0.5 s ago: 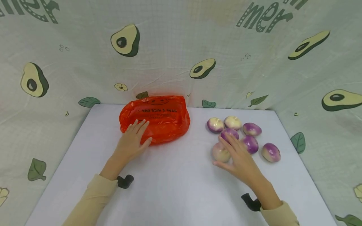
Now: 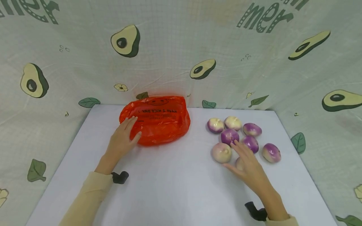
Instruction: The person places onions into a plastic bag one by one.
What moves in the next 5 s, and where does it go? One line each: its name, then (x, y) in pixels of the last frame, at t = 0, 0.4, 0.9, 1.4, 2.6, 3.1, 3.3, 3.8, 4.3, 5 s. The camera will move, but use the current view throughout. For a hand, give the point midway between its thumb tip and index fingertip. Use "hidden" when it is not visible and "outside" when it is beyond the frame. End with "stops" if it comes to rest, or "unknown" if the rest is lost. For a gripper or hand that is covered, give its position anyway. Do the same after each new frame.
red plastic bag: (155, 120) (155, 120) (155, 120) (155, 120) (157, 120) (158, 120) (158, 121) (158, 125) (158, 130) (157, 136)
cream-topped onion: (241, 164) (241, 164) (241, 164) (241, 164) (247, 166) (247, 167) (247, 166) (246, 164) (238, 161) (214, 151)
left hand: (137, 126) (129, 122) (122, 118) (119, 119) (123, 125) (124, 127) (124, 129) (125, 135) (124, 141) (122, 149)
right hand: (230, 156) (242, 160) (253, 167) (255, 170) (252, 169) (253, 169) (253, 169) (253, 167) (244, 164) (219, 154)

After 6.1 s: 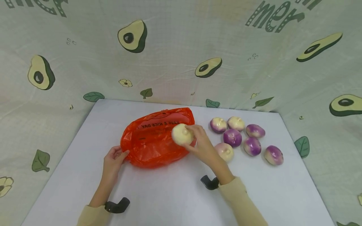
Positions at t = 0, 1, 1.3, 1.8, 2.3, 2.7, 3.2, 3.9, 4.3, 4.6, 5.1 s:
red plastic bag: (158, 137) (160, 139) (160, 140) (160, 139) (160, 139) (159, 140) (159, 140) (161, 139) (165, 135) stops
left hand: (125, 149) (126, 151) (126, 152) (126, 151) (126, 153) (126, 153) (125, 152) (127, 148) (132, 142) (132, 141) (134, 138)
right hand: (184, 137) (180, 142) (181, 143) (180, 142) (196, 144) (218, 151) (230, 155) (229, 155) stops

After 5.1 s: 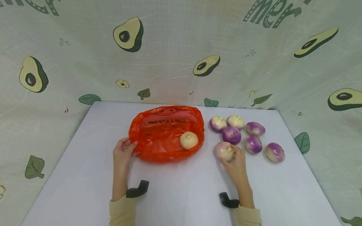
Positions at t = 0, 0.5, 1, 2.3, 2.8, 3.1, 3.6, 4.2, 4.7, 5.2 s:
pale pink onion: (225, 151) (224, 151) (223, 148) (197, 140) (187, 142) (182, 142) (174, 144) (170, 150) stops
right hand: (228, 154) (228, 154) (227, 151) (199, 142) (189, 144) (184, 144) (175, 145) (172, 148) (174, 146) (184, 144)

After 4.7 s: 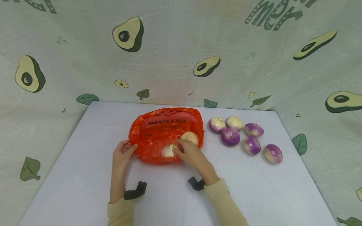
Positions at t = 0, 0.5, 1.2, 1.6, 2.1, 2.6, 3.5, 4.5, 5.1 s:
deep purple onion: (230, 137) (230, 137) (230, 137) (230, 137) (230, 137) (231, 136) (230, 135) (224, 145) (199, 140)
right hand: (174, 147) (185, 146) (219, 145) (229, 142) (233, 139) (233, 135) (233, 135) (226, 146) (199, 142)

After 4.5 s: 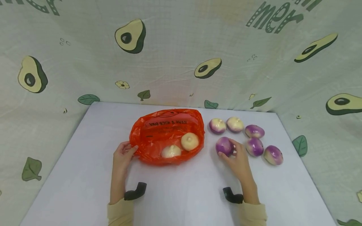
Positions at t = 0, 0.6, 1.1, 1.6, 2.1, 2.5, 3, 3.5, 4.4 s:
deep purple onion: (225, 147) (200, 142) (185, 144) (179, 144) (176, 145) (174, 145) (166, 150) (160, 155) (160, 154)
right hand: (227, 148) (200, 144) (183, 145) (177, 146) (173, 146) (171, 146) (164, 152) (158, 153) (190, 150)

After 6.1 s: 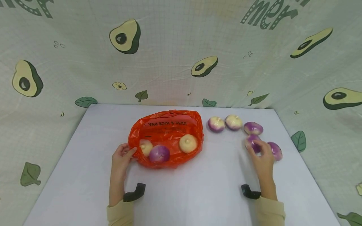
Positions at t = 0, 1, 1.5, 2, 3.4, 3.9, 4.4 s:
purple and white onion: (253, 144) (251, 141) (251, 141) (243, 143) (225, 154) (221, 157) (218, 159)
right hand: (255, 146) (256, 142) (254, 142) (248, 144) (231, 156) (227, 160) (224, 162)

